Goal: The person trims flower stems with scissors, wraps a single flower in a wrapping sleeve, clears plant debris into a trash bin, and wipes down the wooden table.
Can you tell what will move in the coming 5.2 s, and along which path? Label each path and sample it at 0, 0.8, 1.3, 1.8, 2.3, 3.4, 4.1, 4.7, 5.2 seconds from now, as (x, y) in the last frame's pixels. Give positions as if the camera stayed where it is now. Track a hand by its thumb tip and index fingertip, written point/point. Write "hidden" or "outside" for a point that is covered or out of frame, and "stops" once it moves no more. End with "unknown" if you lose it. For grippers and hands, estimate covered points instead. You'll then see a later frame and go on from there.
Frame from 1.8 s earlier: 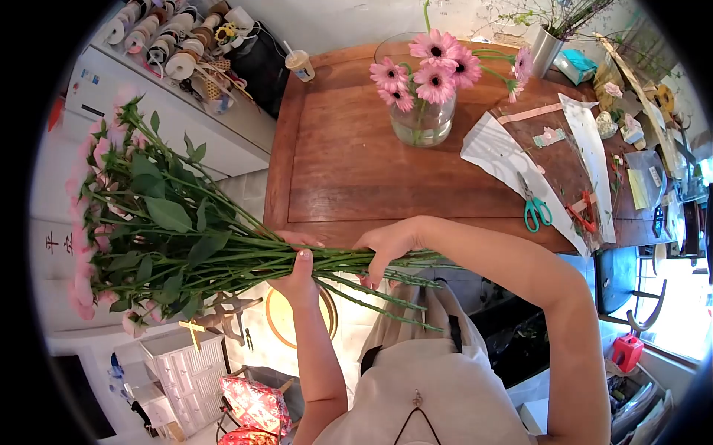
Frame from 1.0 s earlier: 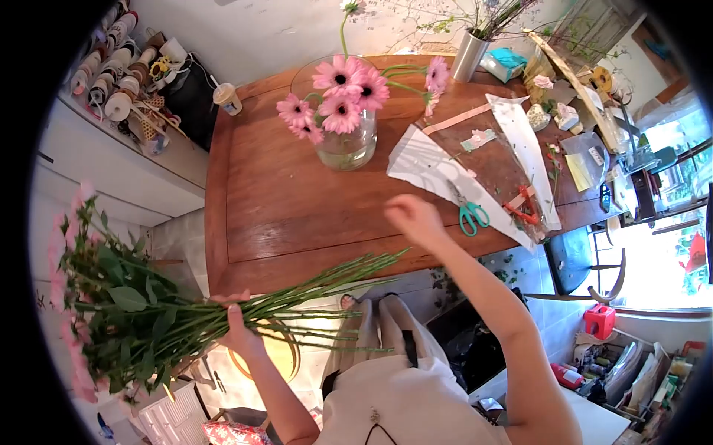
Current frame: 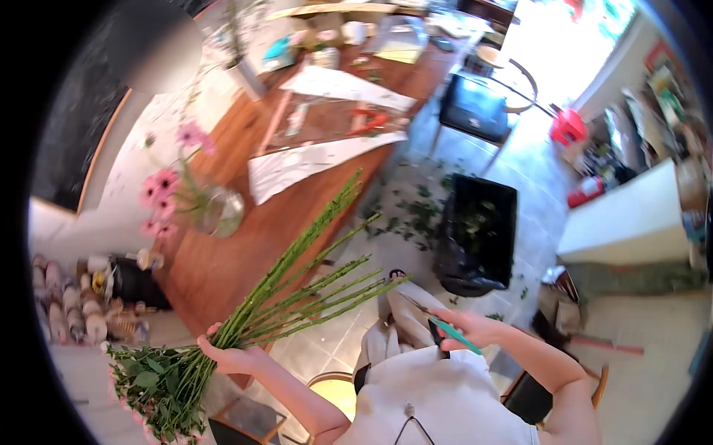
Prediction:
bunch of pink roses: (200, 362) (466, 265) (507, 237) (483, 236) (488, 240) (479, 248) (468, 254) (467, 270) (414, 292)
teal-handled scissors: (448, 329) (578, 324) (586, 309) (582, 303) (574, 299) (569, 274) (565, 279) (566, 304) (556, 300)
left hand: (200, 338)/(208, 332) (481, 239)/(472, 239) (514, 214)/(505, 213) (488, 217)/(488, 219) (492, 222)/(492, 226) (487, 234)/(484, 239) (481, 242)/(475, 245) (482, 258)/(471, 261) (457, 273)/(443, 274)
right hand: (441, 350)/(430, 316) (573, 332)/(563, 325) (583, 316)/(574, 308) (582, 309)/(575, 298) (580, 304)/(570, 296) (586, 276)/(573, 264) (587, 282)/(573, 266) (584, 303)/(576, 301) (571, 301)/(562, 299)

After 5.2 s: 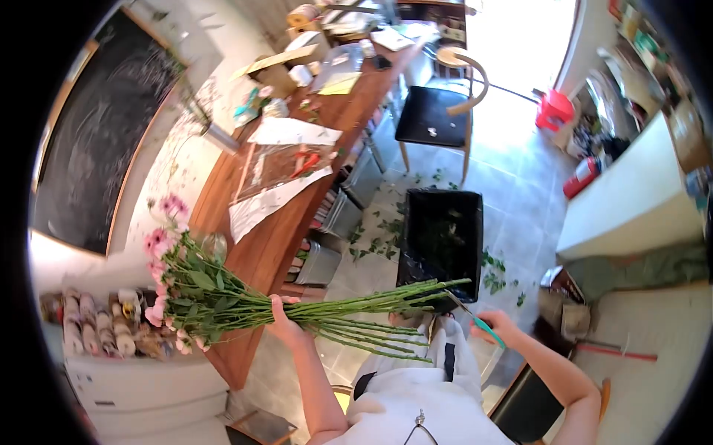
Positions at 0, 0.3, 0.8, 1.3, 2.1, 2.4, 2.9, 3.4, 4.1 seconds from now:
bunch of pink roses: (234, 306) (211, 306) (174, 320) (152, 396) (81, 301) (98, 232) (110, 219) (126, 231) (129, 252)
teal-handled scissors: (479, 323) (450, 302) (403, 238) (272, 243) stops
left hand: (275, 297)/(272, 297) (249, 297)/(249, 297) (214, 314)/(214, 316) (175, 370)/(174, 375) (83, 281)/(77, 284) (117, 237)/(115, 235) (135, 226)/(133, 222) (161, 237)/(160, 236) (169, 251)/(165, 247)
right hand: (469, 330)/(468, 325) (422, 310)/(424, 299) (340, 251)/(352, 232) (224, 270)/(218, 264) (116, 285)/(114, 283) (145, 250)/(145, 248) (162, 252)/(163, 249) (168, 243)/(171, 240) (181, 217)/(183, 216)

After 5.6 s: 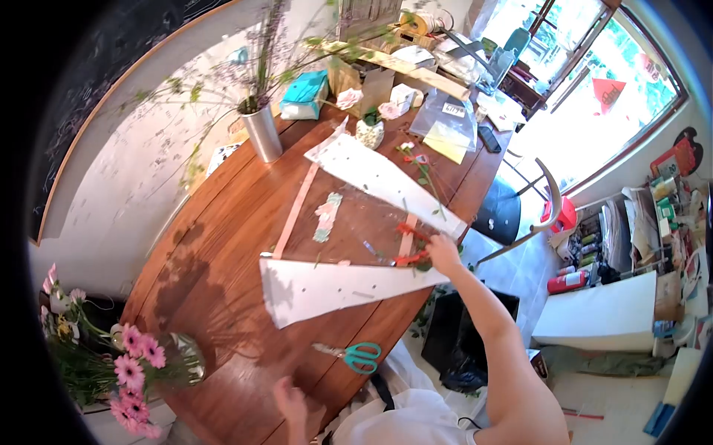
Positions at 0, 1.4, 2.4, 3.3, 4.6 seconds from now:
red thorn stripper: (414, 251) (487, 164) (499, 174) (522, 305) (466, 194)
single pink rose stem: (423, 176) (434, 161) (417, 216) (472, 251) outside
left hand: (296, 391)/(288, 380) (390, 257)/(389, 255) (419, 214)/(416, 212) (465, 251)/(462, 251) outside
right hand: (432, 253)/(431, 252) (460, 191)/(459, 192) (495, 180)/(496, 177) (522, 302)/(519, 302) (304, 386)/(293, 380)

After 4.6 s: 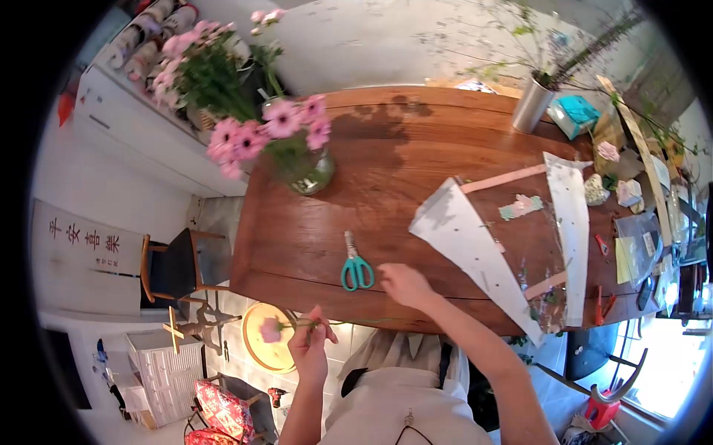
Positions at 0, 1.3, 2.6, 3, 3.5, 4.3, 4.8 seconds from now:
teal-handled scissors: (355, 267) outside (545, 408) (548, 412) (531, 417) (618, 304) (618, 304)
single pink rose stem: (292, 326) outside (573, 310) (593, 254) (621, 170) (609, 172) (609, 172)
left hand: (321, 326)/(318, 308) outside (575, 322)/(573, 322) (600, 269)/(597, 269) (621, 176)/(620, 175) (454, 270)/(443, 262) (504, 264)/(498, 257)
right hand: (385, 282)/(383, 269) outside (553, 408)/(545, 397) (556, 410)/(551, 408) (537, 417)/(538, 409) (610, 306)/(613, 304) (567, 298)/(565, 293)

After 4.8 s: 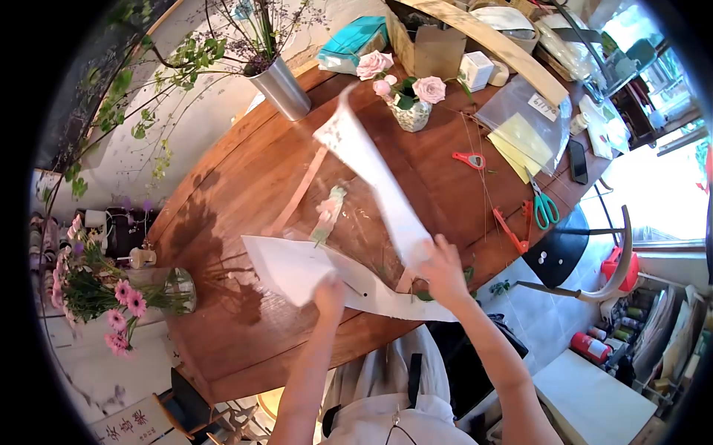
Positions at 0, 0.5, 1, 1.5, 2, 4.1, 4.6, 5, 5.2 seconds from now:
white and clear wrapping sleeve: (351, 234) (425, 255) (487, 372) (477, 371) stops
left hand: (339, 279)/(332, 274) (420, 354)/(428, 347) (456, 328)/(462, 303) (447, 419)/(443, 414) (250, 280)/(237, 269) (457, 357)/(466, 355) (442, 341)/(448, 320) (470, 324)/(481, 305) (473, 371)/(488, 366)
right hand: (431, 273)/(425, 269) (421, 352)/(432, 332) (459, 409)/(465, 404) (511, 302)/(518, 285) (487, 390)/(488, 378) (444, 393)/(457, 375) (527, 368)/(517, 354) (531, 357)/(526, 350) (542, 302)/(544, 298)

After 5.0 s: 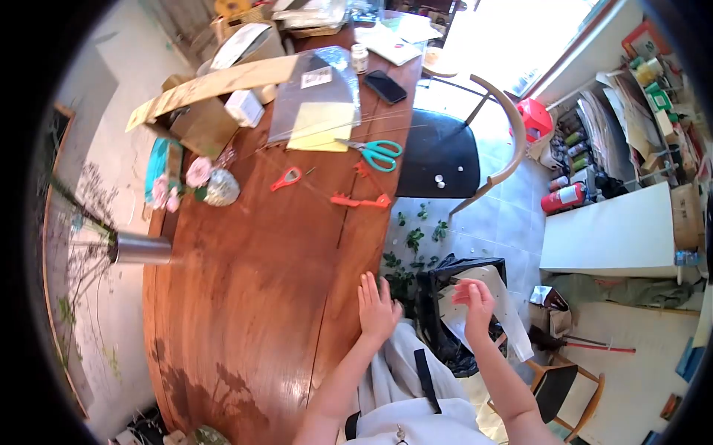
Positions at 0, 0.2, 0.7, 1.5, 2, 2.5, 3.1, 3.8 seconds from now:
small white scraps: (440, 181) (440, 181) (442, 166) hidden hidden hidden hidden hidden
left hand: (394, 302)/(386, 281) (445, 331)/(454, 316) (422, 297)/(420, 298) (410, 267)/(407, 262) (369, 322)/(357, 309) (352, 414)/(347, 411) outside (542, 434)/(547, 422)
right hand: (471, 283)/(461, 281) (454, 222)/(455, 216) (444, 168)/(445, 167) (447, 232)/(450, 225) (343, 218)/(330, 211) (343, 293)/(353, 288) (499, 423)/(503, 420) (547, 430)/(546, 428)

